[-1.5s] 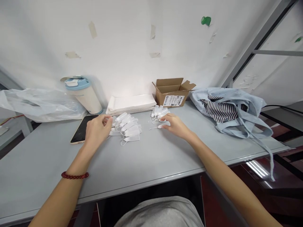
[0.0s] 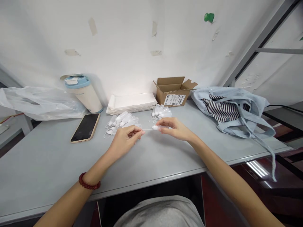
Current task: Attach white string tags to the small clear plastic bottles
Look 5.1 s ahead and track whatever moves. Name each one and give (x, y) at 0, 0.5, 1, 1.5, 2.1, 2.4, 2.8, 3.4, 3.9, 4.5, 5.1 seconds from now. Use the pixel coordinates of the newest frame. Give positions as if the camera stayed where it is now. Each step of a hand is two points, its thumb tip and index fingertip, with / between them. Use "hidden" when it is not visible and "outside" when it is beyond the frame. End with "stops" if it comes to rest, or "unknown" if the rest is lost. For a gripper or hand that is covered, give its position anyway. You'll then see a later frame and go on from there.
small clear bottle with white cap and string: (159, 127) (156, 132) (156, 132) (156, 131) (155, 133) (154, 136) (153, 136) (156, 133) (156, 134) (155, 135) (139, 116)
left hand: (145, 132)/(143, 135) (145, 135)/(148, 137) (145, 135)/(148, 137) (145, 135)/(148, 137) (145, 137)/(147, 138) (145, 140)/(147, 141) (145, 139)/(147, 142) (146, 138)/(149, 139) (146, 139)/(149, 139) (146, 140)/(148, 142) (129, 124)/(130, 126)
right hand: (158, 129)/(155, 129) (156, 132)/(152, 133) (156, 132)/(152, 133) (155, 132)/(152, 132) (154, 134)/(151, 134) (153, 136)/(149, 137) (151, 137)/(148, 138) (153, 134)/(151, 135) (153, 135)/(151, 136) (153, 136)/(151, 137) (153, 126)/(151, 122)

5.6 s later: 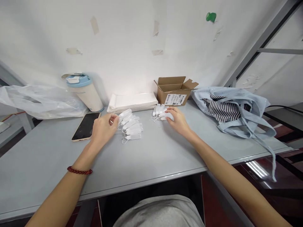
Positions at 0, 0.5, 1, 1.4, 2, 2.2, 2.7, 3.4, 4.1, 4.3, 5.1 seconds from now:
small clear bottle with white cap and string: hidden hidden hidden (165, 112) (158, 119) (158, 120) (157, 123) (156, 125) (155, 129) (155, 131) (155, 133)
left hand: (118, 118)/(117, 120) (116, 117)/(116, 119) (122, 119)/(122, 121) (123, 119)/(123, 118) (142, 130)/(143, 126) (142, 131)/(144, 130) (144, 129)/(144, 131) (144, 129)/(144, 132) (144, 133)/(145, 136) (144, 133)/(146, 133) (146, 136)/(147, 139)
right hand: (167, 117)/(164, 114) (170, 119)/(166, 114) (167, 119)/(164, 115) (168, 113)/(165, 111) (161, 118)/(158, 117) (160, 120)/(157, 119) (158, 124)/(154, 124) (158, 124)/(155, 125) (154, 131)/(151, 130) (152, 134)/(150, 133) (152, 138)/(151, 136)

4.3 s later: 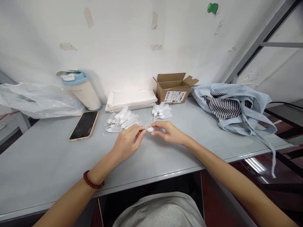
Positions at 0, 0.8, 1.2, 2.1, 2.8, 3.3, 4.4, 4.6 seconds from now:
small clear bottle with white cap and string: (154, 129) (155, 132) (155, 130) (155, 131) (113, 115) (114, 115) hidden hidden
small clear bottle with white cap and string: hidden hidden hidden hidden (164, 116) (167, 118) (156, 125) (157, 124)
left hand: (143, 132)/(146, 131) (145, 134)/(147, 137) (147, 134)/(148, 133) (145, 132)/(146, 136) (106, 121)/(107, 123) (107, 119)/(108, 120) (142, 131)/(144, 128) (141, 130)/(144, 132)
right hand: (151, 133)/(149, 132) (152, 136)/(150, 134) (150, 136)/(150, 134) (150, 136)/(149, 132) (164, 120)/(160, 116) (168, 120)/(163, 116) (159, 127)/(154, 125) (159, 126)/(154, 123)

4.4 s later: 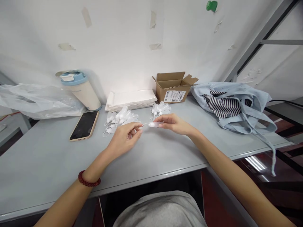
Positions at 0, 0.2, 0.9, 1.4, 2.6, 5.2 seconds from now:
left hand: (142, 131)/(143, 128) (141, 130)/(143, 131) (142, 130)/(144, 133) (143, 133)/(145, 136) (144, 133)/(145, 138) unknown
right hand: (158, 126)/(153, 124) (158, 125)/(154, 123) (157, 128)/(153, 128) (154, 129)/(151, 129) (153, 130)/(151, 128) (161, 112)/(155, 111)

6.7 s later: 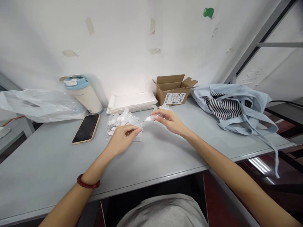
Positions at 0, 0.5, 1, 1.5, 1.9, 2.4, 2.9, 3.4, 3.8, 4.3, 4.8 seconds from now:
small clear bottle with white cap and string: (152, 118) (151, 122) (151, 121) (151, 122) (150, 122) (149, 124) (149, 123) (148, 126) (140, 120) (133, 128) (137, 131)
left hand: (142, 129)/(142, 134) (141, 126)/(143, 131) (141, 126)/(142, 131) (141, 126)/(142, 131) (141, 127)/(142, 132) (141, 126)/(141, 132) (139, 126)/(139, 132) (140, 129)/(140, 135) (130, 122)/(130, 128) (125, 126)/(122, 135) (120, 121)/(118, 129)
right hand: (154, 117)/(150, 117) (152, 120)/(149, 121) (152, 120)/(149, 121) (152, 120)/(149, 122) (151, 122)/(148, 122) (150, 123)/(147, 123) (150, 123)/(146, 123) (149, 125)/(146, 126) (152, 120)/(149, 119) (162, 115)/(158, 112) (171, 115)/(168, 116)

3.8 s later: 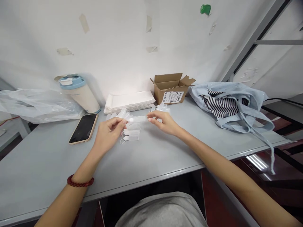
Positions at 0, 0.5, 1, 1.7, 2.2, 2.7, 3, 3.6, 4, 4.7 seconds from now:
small clear bottle with white cap and string: (138, 119) (131, 127) (135, 131) (135, 131) hidden hidden hidden hidden hidden hidden
small clear bottle with white cap and string: hidden hidden (165, 114) (156, 118) (151, 126) (150, 126) (150, 126) (150, 128) (150, 129) (151, 125)
left hand: (127, 121)/(127, 127) (123, 125)/(120, 135) (117, 121)/(116, 129) (130, 123)/(129, 133) (137, 127)/(136, 136) (141, 131)/(139, 139) (141, 130)/(139, 139) (141, 132)/(140, 140) (141, 134)/(140, 142) (141, 131)/(142, 132)
right hand: (149, 119)/(147, 118) (161, 114)/(156, 111) (169, 114)/(166, 115) (156, 121)/(157, 120) (151, 130)/(151, 127) (150, 130)/(151, 127) (150, 130)/(150, 127) (149, 131)/(150, 129) (149, 133)/(148, 131) (150, 129)/(148, 126)

